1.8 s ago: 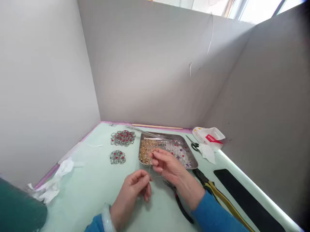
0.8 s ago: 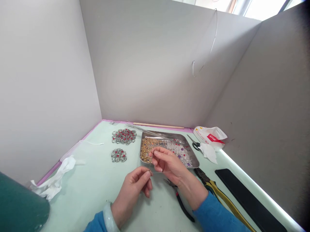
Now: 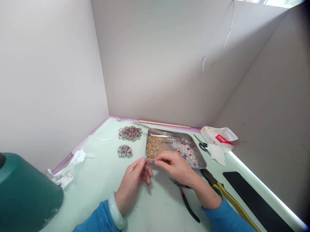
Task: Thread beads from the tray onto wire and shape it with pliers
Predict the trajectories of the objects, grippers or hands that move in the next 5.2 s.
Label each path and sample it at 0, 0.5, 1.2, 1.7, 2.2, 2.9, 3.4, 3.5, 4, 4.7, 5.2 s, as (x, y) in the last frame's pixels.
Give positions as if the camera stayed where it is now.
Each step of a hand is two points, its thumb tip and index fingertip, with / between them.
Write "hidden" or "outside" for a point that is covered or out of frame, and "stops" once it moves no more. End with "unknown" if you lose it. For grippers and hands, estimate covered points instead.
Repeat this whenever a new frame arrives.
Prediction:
thin silver wire with beads: (147, 165) (149, 163) (155, 166) (145, 160) (156, 167) (146, 162) (147, 161) (147, 161) (145, 161) (147, 163) (147, 165)
left hand: (145, 158)/(153, 163) (149, 161)/(152, 170) (155, 168)/(155, 179) (143, 156)/(143, 163) (153, 172)/(154, 180) (145, 159)/(152, 159) (146, 160)/(151, 158) (146, 161)/(151, 160) (144, 157)/(148, 161) (146, 157)/(147, 172) (147, 159)/(150, 165)
right hand: (157, 162)/(156, 168) (158, 164)/(157, 168) (157, 154)/(156, 161) (157, 157)/(150, 153) (160, 157)/(158, 161) (146, 167)/(145, 172) (147, 163)/(148, 173) (148, 163)/(148, 172) (145, 165)/(145, 174) (148, 167)/(146, 177) (147, 168)/(145, 178)

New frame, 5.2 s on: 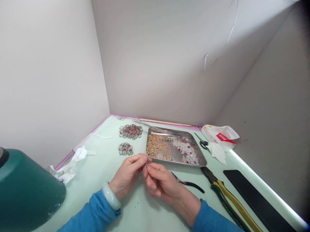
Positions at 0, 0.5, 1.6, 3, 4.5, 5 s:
thin silver wire with beads: (147, 162) (148, 158) (151, 163) (154, 164) stops
left hand: (148, 156)/(150, 162) (148, 155)/(149, 164) (153, 163)/(153, 168) stops
right hand: (147, 165)/(145, 175) (151, 156)/(151, 161) (168, 140)/(166, 143) (160, 143)/(157, 146) stops

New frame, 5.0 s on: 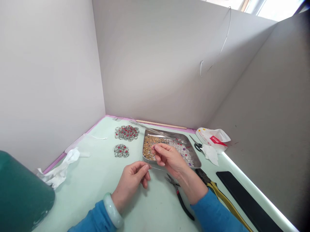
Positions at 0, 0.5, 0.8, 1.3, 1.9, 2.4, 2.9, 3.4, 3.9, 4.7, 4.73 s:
thin silver wire with beads: (151, 166) (150, 166) (150, 166) (150, 167) (150, 167) (149, 164) (145, 164) (144, 166) (144, 166) (143, 163) (143, 163)
left hand: (150, 165)/(150, 171) (150, 165)/(150, 172) (150, 164)/(150, 171) (151, 165)/(150, 171) (151, 165)/(150, 172) (149, 163)/(150, 170) (145, 160)/(152, 165) (143, 158)/(154, 167) (143, 158)/(154, 168) (142, 158)/(144, 166) (142, 158)/(144, 166)
right hand: (156, 146)/(152, 149) (156, 146)/(152, 148) (156, 147)/(152, 148) (156, 147)/(152, 148) (155, 149)/(153, 148) (152, 154)/(150, 153) (152, 152)/(147, 156) (150, 154)/(147, 159) (149, 154)/(147, 159) (149, 164)/(152, 167) (150, 163)/(152, 167)

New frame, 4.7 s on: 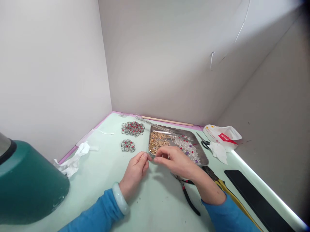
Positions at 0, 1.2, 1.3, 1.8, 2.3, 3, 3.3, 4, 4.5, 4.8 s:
thin silver wire with beads: (150, 158) (146, 150) (146, 151) (153, 157) (146, 158) (147, 152) (148, 152) (147, 153) stops
left hand: (148, 153)/(151, 161) (143, 148)/(144, 156) (144, 148)/(145, 157) (151, 160)/(153, 167) (146, 150)/(151, 153) (147, 149)/(152, 152) (146, 148)/(151, 158) (147, 150)/(148, 152) (145, 147)/(149, 153) (144, 148)/(147, 149)
right hand: (157, 158)/(159, 162) (154, 153)/(148, 150) (155, 152)/(150, 151) (159, 151)/(156, 155) (150, 157)/(149, 160) (147, 156)/(148, 167) (150, 156)/(147, 164) (147, 155)/(145, 166) (148, 157)/(145, 164) (149, 154)/(140, 163)

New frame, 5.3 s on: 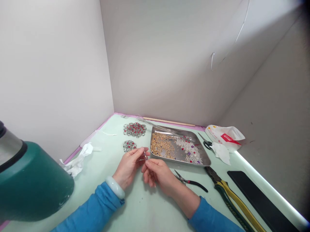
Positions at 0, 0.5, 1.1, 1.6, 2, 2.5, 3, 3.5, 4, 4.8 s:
thin silver wire with beads: (145, 157) (145, 157) (145, 156) (144, 158) (147, 160) (150, 158) (149, 154) (151, 156) (155, 160) (156, 161)
left hand: (145, 148)/(148, 150) (146, 148)/(149, 150) (144, 147)/(149, 149) (147, 149)/(149, 150) (149, 151)/(149, 153) (149, 151)/(150, 156) (154, 155)/(153, 163) (155, 157)/(155, 163) (158, 159)/(158, 166) (158, 159)/(159, 167)
right hand: (145, 160)/(143, 171) (145, 160)/(143, 171) (146, 161)/(144, 172) (143, 162)/(142, 173) (146, 168)/(149, 180) (157, 160)/(154, 167) (175, 147)/(174, 148) (172, 150)/(172, 152) (166, 140)/(166, 143) (160, 144)/(159, 145)

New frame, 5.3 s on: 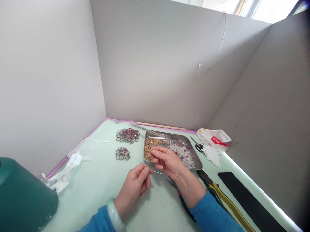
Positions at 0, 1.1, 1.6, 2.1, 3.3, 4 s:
thin silver wire with beads: (149, 169) (150, 170) (143, 163) (143, 166) (156, 181) (139, 158)
left hand: (151, 167)/(153, 174) (152, 168)/(153, 176) (144, 164)/(147, 160) (138, 157)/(150, 160) (157, 176)/(156, 190) (137, 156)/(139, 164)
right hand: (153, 151)/(151, 153) (155, 154)/(154, 156) (157, 160)/(154, 161) (153, 159)/(152, 166) (147, 165)/(150, 169) (145, 160)/(143, 155)

